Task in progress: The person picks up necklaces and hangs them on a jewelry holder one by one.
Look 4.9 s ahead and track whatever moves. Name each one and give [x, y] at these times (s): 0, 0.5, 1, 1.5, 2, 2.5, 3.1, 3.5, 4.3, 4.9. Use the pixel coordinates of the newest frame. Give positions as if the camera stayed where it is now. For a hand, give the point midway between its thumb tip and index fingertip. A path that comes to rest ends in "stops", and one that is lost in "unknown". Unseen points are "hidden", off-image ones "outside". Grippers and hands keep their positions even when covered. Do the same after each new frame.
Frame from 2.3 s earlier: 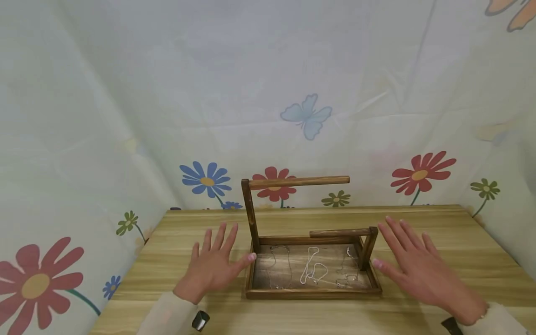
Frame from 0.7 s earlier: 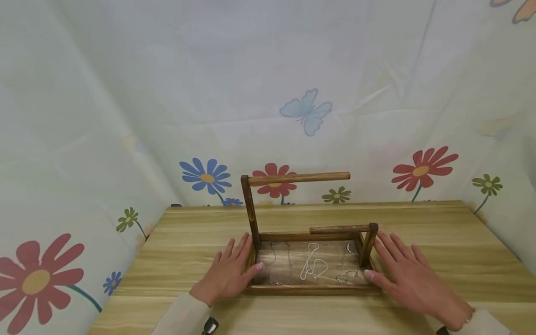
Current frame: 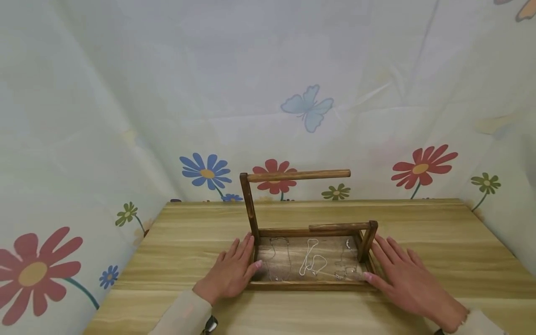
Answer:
right hand: [358, 256] [360, 259] [359, 266] [352, 269] [338, 266] [332, 268] [332, 270] [332, 271] [331, 262] [332, 262]

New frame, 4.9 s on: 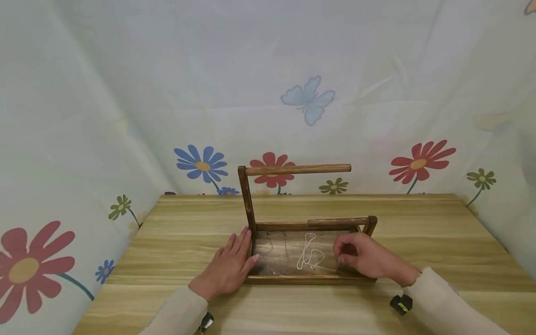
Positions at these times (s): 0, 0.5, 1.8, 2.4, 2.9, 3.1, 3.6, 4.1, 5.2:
thin gold chain necklace: [339, 262] [339, 261] [342, 258] [344, 243] [332, 233] [326, 232] [313, 228] [298, 218] [309, 203]
right hand: [329, 257] [327, 253] [338, 237] [338, 218] [324, 209] [319, 206] [306, 201] [290, 195] [303, 174]

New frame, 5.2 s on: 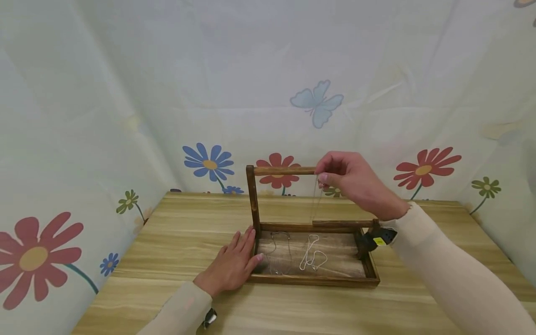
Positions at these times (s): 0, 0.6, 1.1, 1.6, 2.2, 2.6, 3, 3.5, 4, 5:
thin gold chain necklace: [317, 203] [344, 199] [361, 191] [341, 185] [331, 194] [309, 199] [303, 200] [292, 200] [279, 194] [268, 195]
right hand: [311, 175] [341, 168] [358, 159] [344, 154] [322, 172] [305, 187] [295, 191] [283, 184] [271, 173] [265, 163]

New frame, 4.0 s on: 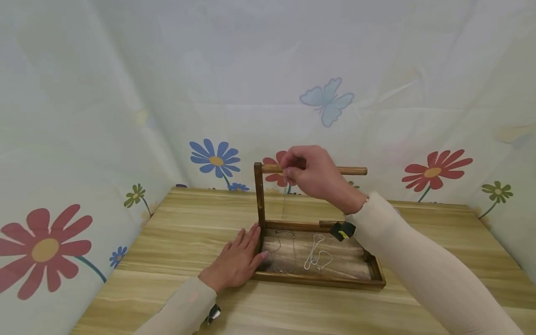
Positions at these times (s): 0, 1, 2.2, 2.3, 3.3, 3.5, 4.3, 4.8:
thin gold chain necklace: [286, 193] [275, 194] [278, 198] stops
right hand: [278, 172] [273, 161] [313, 256] [313, 257] [318, 264] [319, 262] [322, 251] [319, 246]

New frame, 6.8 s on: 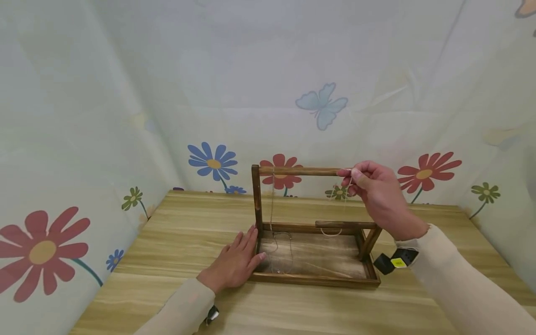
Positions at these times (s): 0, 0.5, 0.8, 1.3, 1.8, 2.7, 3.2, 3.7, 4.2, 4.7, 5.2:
bright silver chain necklace: [337, 207] [349, 202] [356, 201] [361, 198] [357, 196] [351, 193] [343, 188] [327, 188] [315, 188] [312, 194] [304, 197]
right hand: [341, 172] [354, 168] [361, 165] [364, 163] [358, 161] [348, 160] [339, 157] [323, 154] [310, 154] [303, 159] [300, 164]

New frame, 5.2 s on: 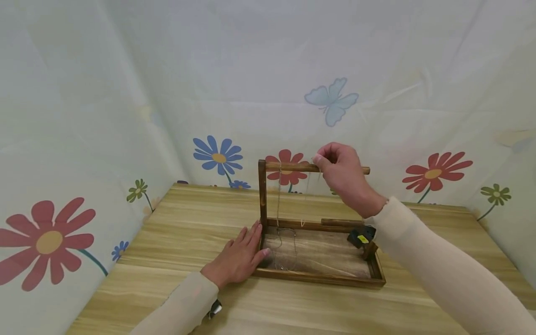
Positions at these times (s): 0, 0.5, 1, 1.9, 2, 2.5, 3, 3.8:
right hand: [308, 160] [307, 165] [307, 167] [309, 165] [309, 165] [306, 182] [288, 234] [278, 266]

